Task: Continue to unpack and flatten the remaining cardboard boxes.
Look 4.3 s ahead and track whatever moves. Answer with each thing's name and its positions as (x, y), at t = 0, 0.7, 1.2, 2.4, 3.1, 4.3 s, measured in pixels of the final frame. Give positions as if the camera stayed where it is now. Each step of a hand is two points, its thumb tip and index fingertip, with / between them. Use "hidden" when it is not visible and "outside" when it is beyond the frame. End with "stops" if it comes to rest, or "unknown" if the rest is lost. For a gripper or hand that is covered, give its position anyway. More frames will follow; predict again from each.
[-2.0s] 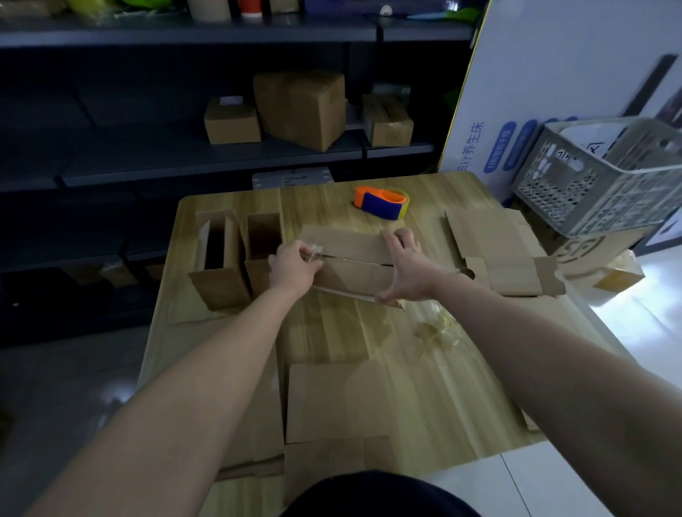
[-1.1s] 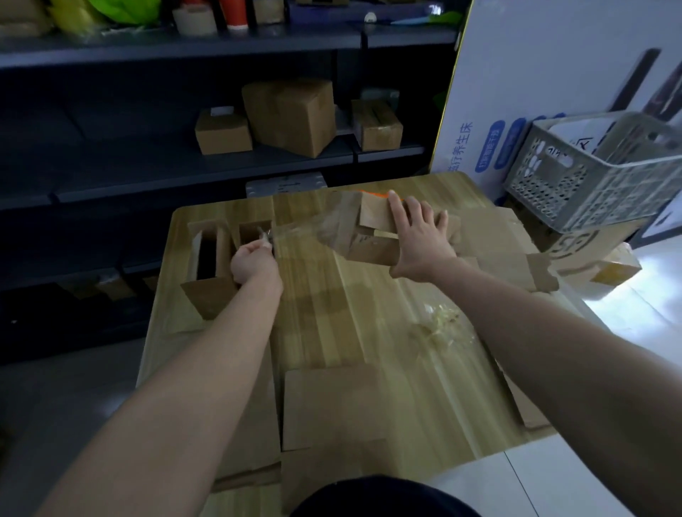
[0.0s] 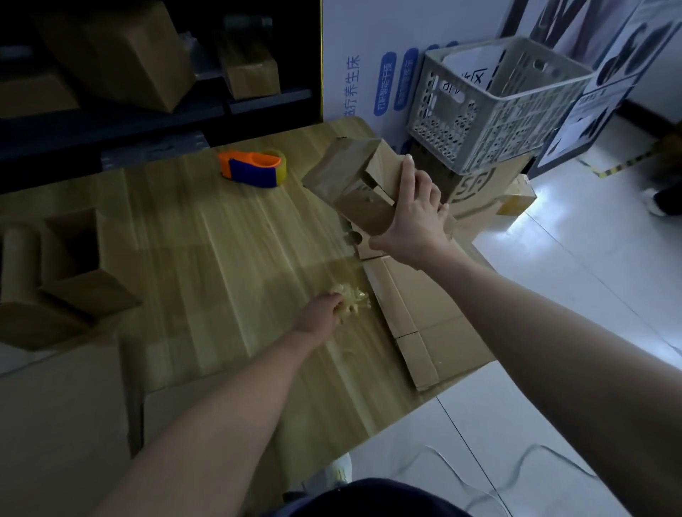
wide brown cardboard box with small black mark: (360, 187) (292, 188) (280, 194) (173, 293) (176, 277) (160, 262)
strip of clear packing tape: (347, 300) (314, 295) (303, 309) hidden hidden hidden
left hand: (338, 313)/(343, 299) (307, 305)/(308, 288) (312, 332)/(295, 311) (113, 292)/(96, 292) (112, 307)/(107, 276) (70, 273)/(98, 288)
right hand: (368, 238)/(410, 153) (308, 241)/(333, 144) (297, 251)/(323, 149) (172, 278)/(195, 232) (193, 277)/(199, 226) (209, 245)/(227, 209)

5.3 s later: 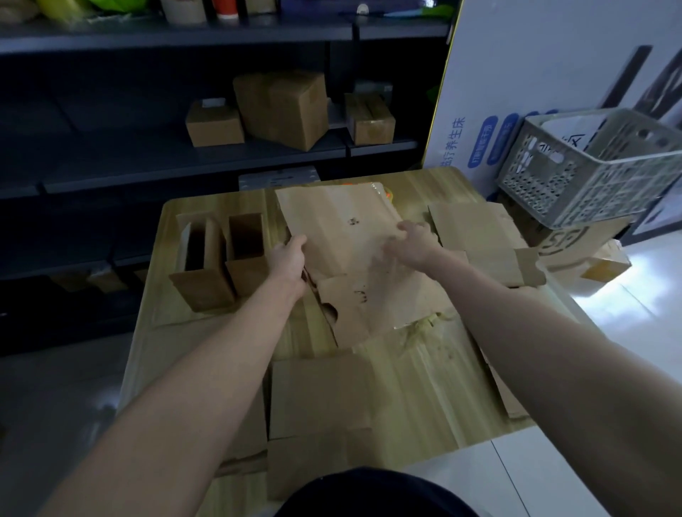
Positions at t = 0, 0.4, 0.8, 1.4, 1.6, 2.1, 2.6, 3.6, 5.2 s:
wide brown cardboard box with small black mark: (352, 256) (351, 251) (343, 240) (334, 244) (334, 247) (349, 268) (338, 277) (334, 274) (363, 301)
small brown cardboard box: (247, 254) (247, 254) (247, 254) (247, 254) (247, 254) (247, 254) (247, 254) (247, 254) (360, 240)
left hand: (306, 240)/(306, 239) (301, 224)/(286, 232) (258, 205)/(279, 235) (264, 240)/(260, 250) (289, 243)/(248, 243) (317, 297)/(295, 280) (314, 313)/(294, 290) (309, 314)/(295, 282) (330, 248)/(326, 239)
right hand: (382, 244)/(394, 231) (398, 213)/(406, 234) (397, 214)/(404, 228) (384, 209)/(387, 240) (376, 236)/(388, 237) (381, 273)/(394, 266) (354, 309)/(371, 273) (353, 293)/(362, 269) (378, 205)/(380, 219)

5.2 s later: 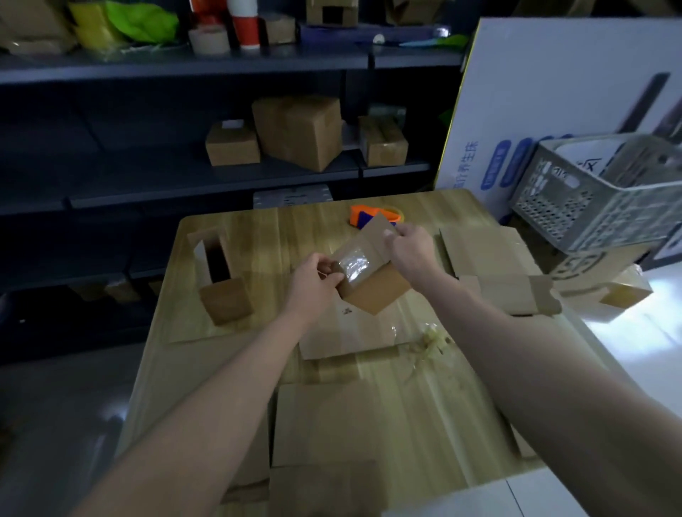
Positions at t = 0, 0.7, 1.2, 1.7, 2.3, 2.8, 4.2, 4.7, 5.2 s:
small brown cardboard box: (370, 267) (416, 319) (430, 300) (442, 283) (409, 284) (400, 305) (474, 257) (456, 270) (448, 302)
strip of clear packing tape: (354, 264) hidden hidden (356, 287) (366, 277) (359, 277) (453, 338) (448, 346) hidden
left hand: (340, 274)/(336, 264) (370, 300)/(377, 304) (387, 266)/(385, 270) (328, 288)/(326, 285) (357, 266)/(370, 282) (355, 270)/(365, 278) (469, 351)/(460, 352) (452, 360)/(436, 351) (443, 359)/(407, 326)
right hand: (389, 233)/(390, 248) (432, 270)/(433, 283) unknown

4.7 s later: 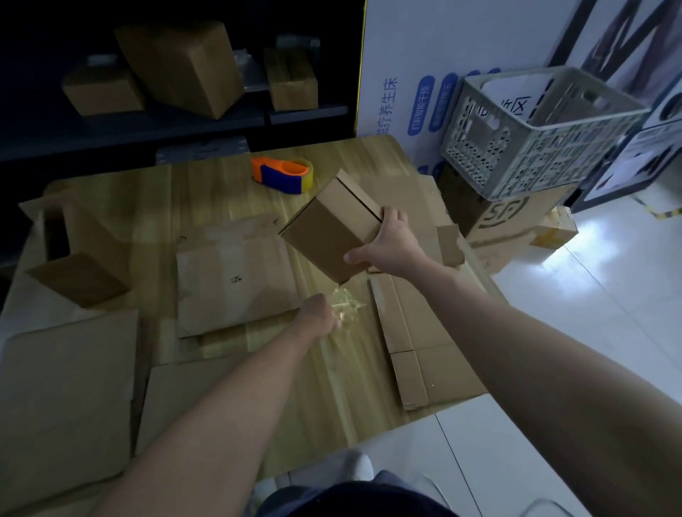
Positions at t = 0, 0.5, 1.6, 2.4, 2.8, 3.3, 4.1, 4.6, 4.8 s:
small brown cardboard box: (332, 227) (332, 263) (280, 230) (252, 245) (235, 236) (193, 248) (218, 398) (214, 421) (210, 421)
left hand: (340, 323)/(327, 314) (328, 323)/(297, 290) (237, 237)/(234, 220) (236, 242)/(224, 246) (184, 230)/(200, 248) (160, 213)/(169, 229) (179, 380)/(170, 380) (173, 403)/(156, 397) (172, 390)/(157, 378)
right hand: (344, 256)/(380, 210) (336, 293)/(369, 251) (282, 237)/(310, 204) (264, 231)/(269, 215) (246, 239)/(281, 208) (207, 275)/(190, 270) (231, 380)/(250, 385) (227, 407)/(245, 395) (234, 378)/(250, 373)

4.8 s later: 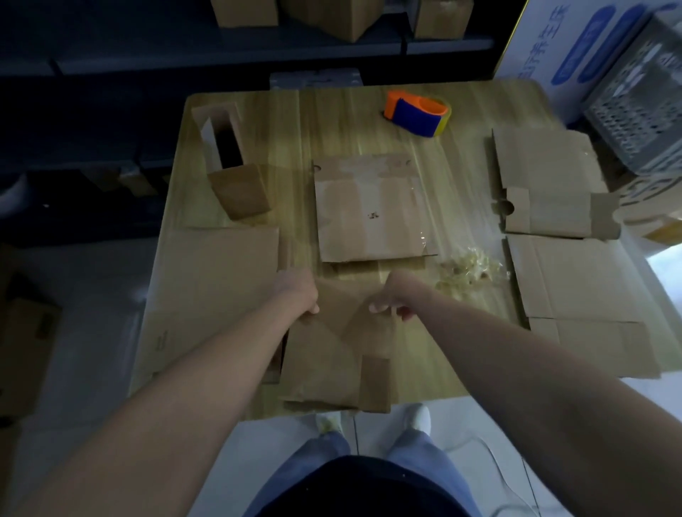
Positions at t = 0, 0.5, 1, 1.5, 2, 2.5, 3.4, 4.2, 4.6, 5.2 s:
wide brown cardboard box with small black mark: (371, 210) (370, 210) (458, 156) (554, 179) (561, 178) stops
narrow brown cardboard box with white inner flap: (231, 164) (231, 164) (231, 164) (231, 164) (231, 164) (231, 164) (340, 163) (379, 226) stops
left hand: (317, 308)/(302, 295) (342, 223)/(335, 227) (418, 165)/(403, 159) (517, 190)/(500, 183) (472, 147)/(471, 143) (234, 164)/(238, 161) (295, 161)/(292, 141) (354, 208)/(356, 203) (352, 203)/(357, 207) (363, 198)/(360, 199)
right hand: (375, 309)/(391, 307) (400, 222)/(412, 222) (512, 167)/(515, 174) (645, 167)/(638, 156) (530, 133)/(525, 124) (265, 151)/(248, 133) (351, 101)/(356, 120) (397, 193)/(416, 148) (393, 194)/(389, 172) (394, 196)/(390, 172)

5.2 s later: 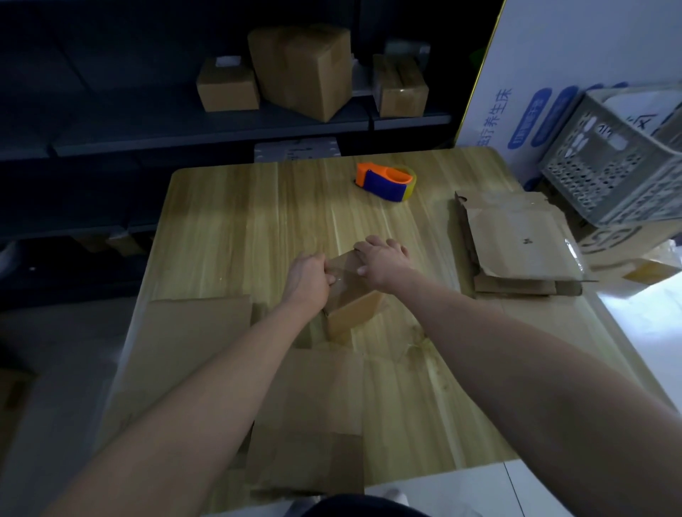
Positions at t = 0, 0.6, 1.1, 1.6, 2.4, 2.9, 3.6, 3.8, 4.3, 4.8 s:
left hand: (328, 270)/(326, 271) (328, 273)/(331, 274) (328, 275)/(331, 276) (329, 275)/(334, 274) (353, 288)/(341, 283) (346, 286)/(343, 283) (339, 277)/(341, 275) (348, 281)/(349, 280) (325, 276)/(326, 276) (316, 279)/(315, 277)

